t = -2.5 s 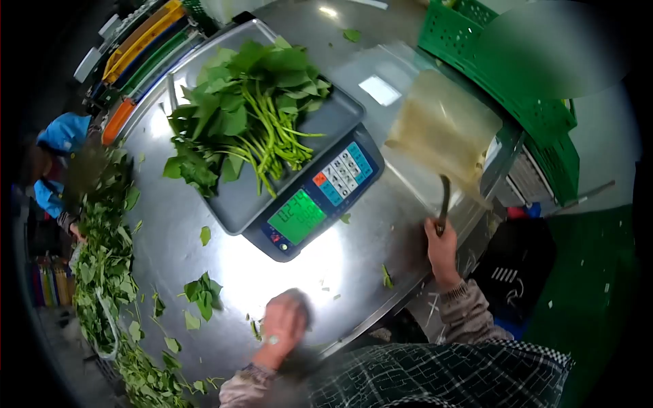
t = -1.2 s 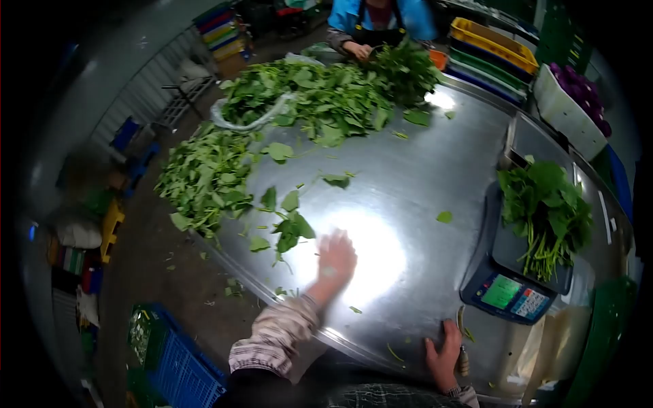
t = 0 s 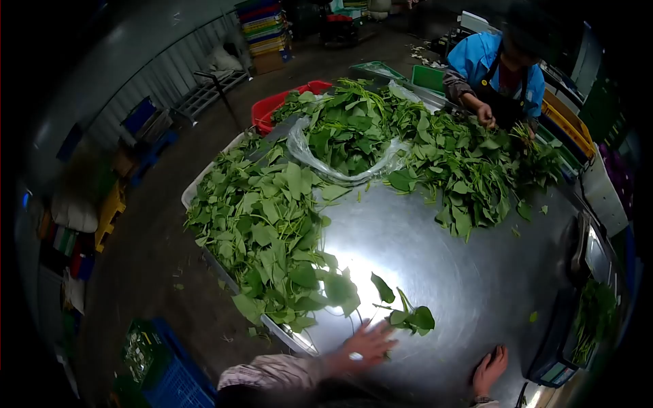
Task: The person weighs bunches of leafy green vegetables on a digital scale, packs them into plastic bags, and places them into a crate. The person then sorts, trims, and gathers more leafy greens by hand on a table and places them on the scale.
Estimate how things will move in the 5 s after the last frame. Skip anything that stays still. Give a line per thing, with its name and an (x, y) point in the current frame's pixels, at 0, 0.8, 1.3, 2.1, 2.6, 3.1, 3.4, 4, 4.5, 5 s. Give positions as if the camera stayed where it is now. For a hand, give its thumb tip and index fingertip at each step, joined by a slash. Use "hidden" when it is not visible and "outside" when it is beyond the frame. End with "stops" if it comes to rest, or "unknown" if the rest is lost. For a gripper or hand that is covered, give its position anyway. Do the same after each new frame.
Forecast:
clear plastic bag of leafy greens: (347, 135) (347, 135) (347, 135) (347, 135) (349, 139) (365, 142) (371, 147) (376, 160) stops
pile of loose leaf scraps: (260, 235) (264, 225) (241, 165) (225, 170) stops
bunch of long-stemmed leafy greens: hidden hidden hidden hidden hidden hidden (386, 157) (388, 153) (393, 150) (417, 106)
small leafy sprig: (410, 317) (360, 262) (383, 261) (382, 253) stops
left hand: (384, 360)/(397, 340) (284, 265)/(294, 252) (239, 165)/(236, 164) (279, 145)/(280, 121) (299, 139)/(304, 142) (338, 162)/(336, 148) (358, 174)/(369, 137) (362, 176)/(373, 147) (370, 169)/(375, 149) (389, 120)/(389, 102)
right hand: (488, 357)/(500, 347) (337, 231)/(337, 219) (378, 272)/(388, 256) (376, 268)/(392, 254) (375, 269)/(392, 257) stops

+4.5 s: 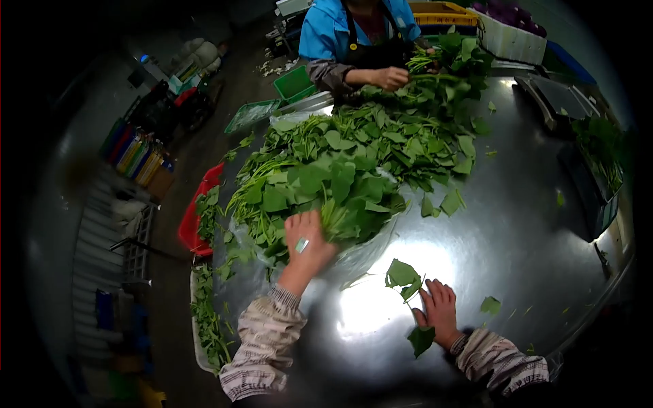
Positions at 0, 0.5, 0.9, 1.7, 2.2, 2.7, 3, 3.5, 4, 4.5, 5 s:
small curved knife with wooden handle: (603, 261) (603, 261) (603, 261) (603, 261) (598, 260) (599, 259) (581, 289) (507, 315) (514, 321) stops
bunch of long-stemmed leafy greens: (337, 202) (327, 144) (388, 244) (428, 309) (430, 310) (447, 317) (448, 316) (424, 321) stops
left hand: (332, 239)/(319, 218) (313, 191)/(295, 168) (363, 285)/(392, 251) (402, 361)/(414, 343) (441, 336)/(432, 333) (482, 370)/(463, 360) (465, 345)/(488, 305) (462, 317)/(447, 299) stops
right hand: (417, 312)/(423, 287) (418, 309)/(424, 288) (421, 306)/(425, 287) (501, 320)/(502, 301) (602, 269)/(606, 259) (606, 275)/(606, 265) (581, 289)/(586, 282) (499, 330)/(502, 325) stops

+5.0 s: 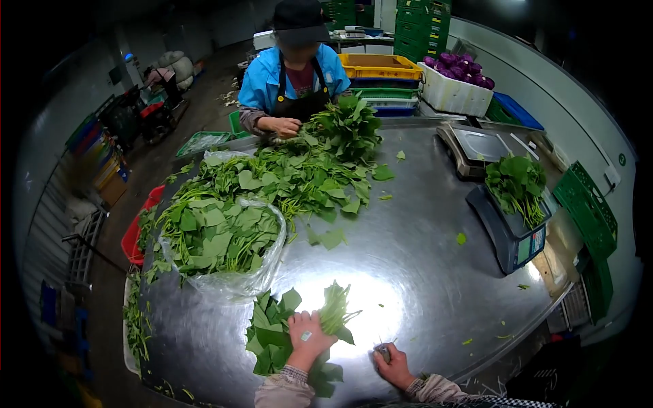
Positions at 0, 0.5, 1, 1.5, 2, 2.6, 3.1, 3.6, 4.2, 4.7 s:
small curved knife with wooden handle: (383, 348) (369, 330) (345, 311) (344, 305) (376, 343) (461, 312) (466, 320) (451, 323) stops
bunch of long-stemmed leafy greens: (298, 333) (301, 333) (301, 330) (298, 330) (291, 339) (331, 331) (230, 342) (314, 343) (318, 351) (319, 349)
left hand: (333, 336)/(316, 320) (330, 336)/(316, 318) (329, 328)/(316, 315) (325, 326)/(317, 316) (320, 324)/(310, 320) (293, 304)/(308, 296) (216, 323)/(207, 316) (317, 321)/(311, 309) (322, 338)/(301, 297) (338, 379)/(297, 345)
right hand: (375, 353)/(379, 350) (371, 346)/(374, 335) (355, 327)/(360, 321) (340, 323)/(346, 315) (373, 353)/(379, 347) (444, 322)/(442, 324) (453, 334)/(456, 335) (339, 362)/(337, 351) (354, 356)/(357, 348) (330, 361)/(329, 363)

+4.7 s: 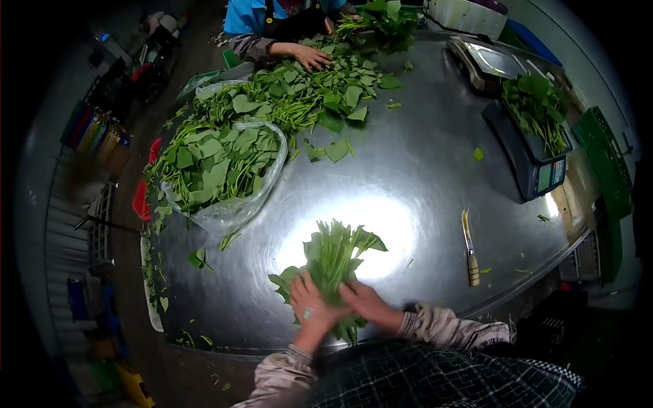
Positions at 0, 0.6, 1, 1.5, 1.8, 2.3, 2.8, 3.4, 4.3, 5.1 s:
bunch of long-stemmed leafy greens: (329, 273) (293, 255) (270, 266) (256, 277) (217, 249) (243, 256) (277, 250) (273, 268) (271, 269) (302, 247)
left hand: (350, 307)/(304, 270) (277, 285)/(260, 269) (242, 289)/(233, 276) (225, 297)/(214, 286) (193, 280)/(177, 266) (223, 274)/(210, 266) (264, 262)/(258, 246) (261, 300)/(247, 284) (244, 294)/(240, 271) (312, 299)/(295, 297)
right hand: (340, 287)/(340, 289) (395, 301)/(392, 303) (391, 313)/(390, 312) (383, 242)/(387, 232) (300, 236)/(303, 215) (325, 151)/(325, 135) (370, 302)/(367, 297) (365, 305)/(364, 300) (366, 307)/(366, 303) (345, 277)/(348, 262)

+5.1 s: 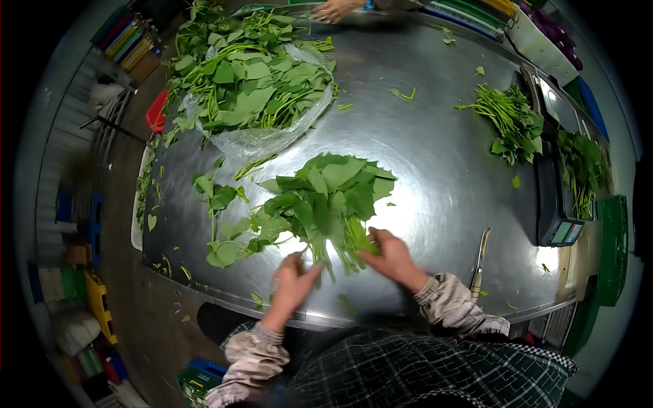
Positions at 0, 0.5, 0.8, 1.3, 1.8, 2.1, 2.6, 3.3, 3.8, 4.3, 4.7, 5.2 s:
bunch of long-stemmed leafy greens: (326, 206) (326, 215) (333, 214) (314, 214) (204, 229) (259, 226) (304, 218) (258, 204) (326, 239) (337, 228) (309, 224) (311, 223)
left hand: (319, 264)/(300, 256) (323, 249)/(335, 248) (343, 254)/(345, 251) (346, 246)/(344, 248) (220, 246)/(239, 245) (274, 256)/(286, 254) (326, 251)/(339, 249) (275, 225)/(291, 227) (334, 291)/(340, 294) (340, 266)/(342, 271) (317, 268)/(314, 276) (324, 254)/(328, 262)
right hand: (362, 252)/(368, 237) (369, 250)/(359, 251) (375, 250)/(374, 247) (356, 280)/(354, 274) (385, 303)/(394, 297) (353, 271)/(355, 267) (379, 279)/(386, 271) (386, 297)/(384, 292) (364, 236)/(356, 228) (457, 224)/(456, 212) (419, 212)/(417, 206) (381, 230)/(372, 221)

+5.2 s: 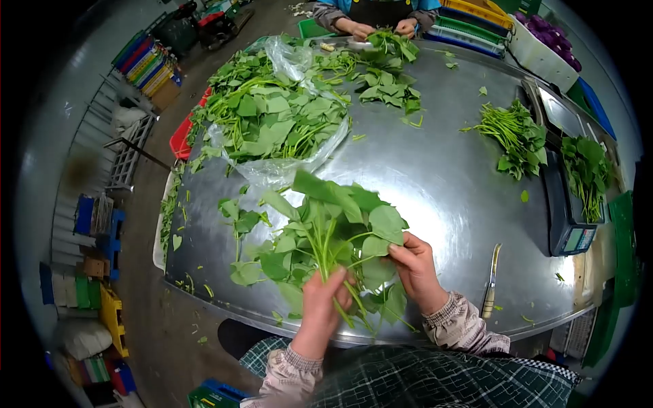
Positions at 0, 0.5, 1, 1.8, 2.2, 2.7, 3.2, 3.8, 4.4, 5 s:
bunch of long-stemmed leafy greens: (329, 240) (262, 251) (270, 247) (287, 240) (317, 241) (242, 249) (284, 251) (325, 247) (296, 237) (260, 250)
left hand: (340, 267)/(344, 275) (310, 268)/(309, 270) (298, 265)/(313, 267) (318, 268)/(316, 278) (336, 271)/(332, 287) (284, 270)/(289, 275) (309, 269)/(318, 278) (341, 269)/(341, 274) (334, 273)/(321, 268) (293, 269)/(290, 274)
right hand: (391, 245)/(383, 237) (367, 293)/(375, 282) (387, 274)/(389, 272) (379, 307)/(383, 304) (359, 284)/(351, 294) (388, 293)/(396, 292) (355, 284)/(365, 275) (372, 288)/(372, 288) (382, 279)/(381, 283) (416, 247)/(418, 249)

